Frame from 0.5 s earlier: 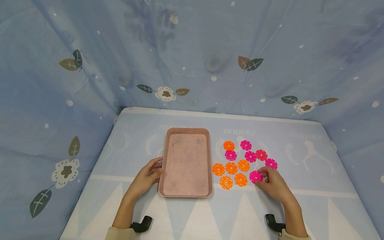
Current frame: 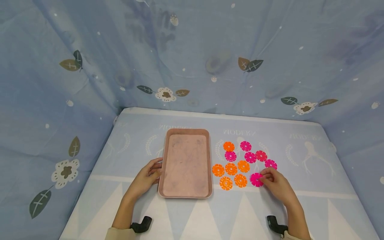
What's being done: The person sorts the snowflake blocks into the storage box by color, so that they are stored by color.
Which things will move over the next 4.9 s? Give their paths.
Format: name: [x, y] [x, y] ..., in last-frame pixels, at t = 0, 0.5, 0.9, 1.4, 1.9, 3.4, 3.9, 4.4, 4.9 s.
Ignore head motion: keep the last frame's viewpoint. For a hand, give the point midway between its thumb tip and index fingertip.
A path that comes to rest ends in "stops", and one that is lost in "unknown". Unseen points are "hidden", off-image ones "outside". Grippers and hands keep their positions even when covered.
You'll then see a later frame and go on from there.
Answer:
magenta snowflake block: [257, 179] [255, 178] [250, 171] [241, 156] [224, 140] [177, 139] [174, 140] stops
right hand: [259, 177] [257, 174] [253, 167] [244, 153] [228, 137] [178, 136] [178, 137] [181, 134] [196, 131]

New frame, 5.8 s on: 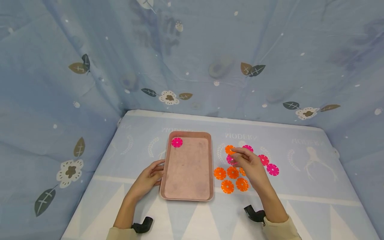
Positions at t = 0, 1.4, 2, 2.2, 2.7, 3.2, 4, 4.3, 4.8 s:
magenta snowflake block: [273, 170] [273, 170] [273, 168] [273, 169] [274, 170] [275, 172] [262, 165] [252, 161] [237, 152]
right hand: [231, 153] [277, 162] [273, 169] [273, 170] [276, 170] [277, 168] [265, 161] [255, 157] [239, 149]

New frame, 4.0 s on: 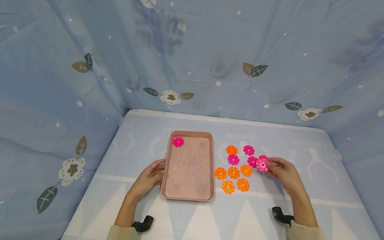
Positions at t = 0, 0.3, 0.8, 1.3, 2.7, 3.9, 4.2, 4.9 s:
magenta snowflake block: [263, 165] [253, 161] [238, 152] [217, 140] [192, 142] stops
right hand: [266, 162] [257, 158] [241, 149] [219, 137] [191, 139] [200, 134] [208, 137] [233, 149]

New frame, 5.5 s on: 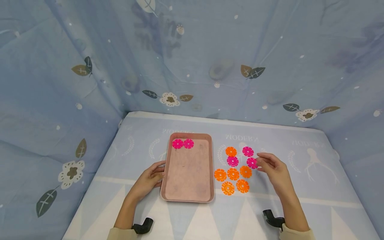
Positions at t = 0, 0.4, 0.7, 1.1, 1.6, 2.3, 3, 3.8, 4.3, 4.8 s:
reddish-pink snowflake block: [263, 161] [263, 161] [263, 161] [263, 161] [263, 161] [265, 162] [266, 163] [258, 155] [241, 146] [221, 138]
right hand: [256, 157] [266, 157] [268, 156] [266, 159] [264, 162] [268, 162] [270, 160] [261, 150] [244, 142] [224, 135]

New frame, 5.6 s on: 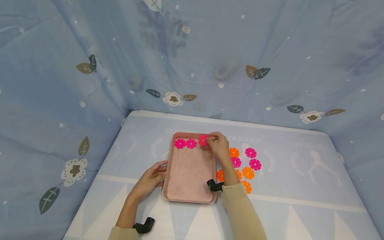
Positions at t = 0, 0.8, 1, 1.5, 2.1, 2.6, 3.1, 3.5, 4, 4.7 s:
right hand: [206, 137] [206, 139] [208, 137] [219, 134] [243, 142] [258, 149] [259, 155] [256, 162] [256, 164] [259, 163]

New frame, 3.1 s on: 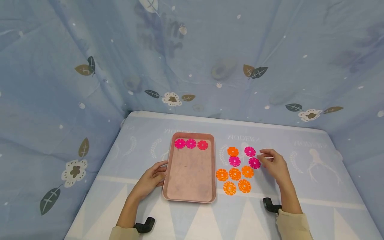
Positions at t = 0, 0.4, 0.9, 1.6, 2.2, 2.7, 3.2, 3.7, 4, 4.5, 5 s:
magenta snowflake block: [254, 163] [254, 163] [254, 162] [256, 163] [256, 163] [248, 158] [234, 152] [214, 146] [203, 145] [186, 147] [180, 154]
right hand: [258, 153] [255, 161] [255, 163] [258, 162] [259, 159] [251, 154] [237, 149] [216, 142] [205, 141] [187, 143] [180, 149]

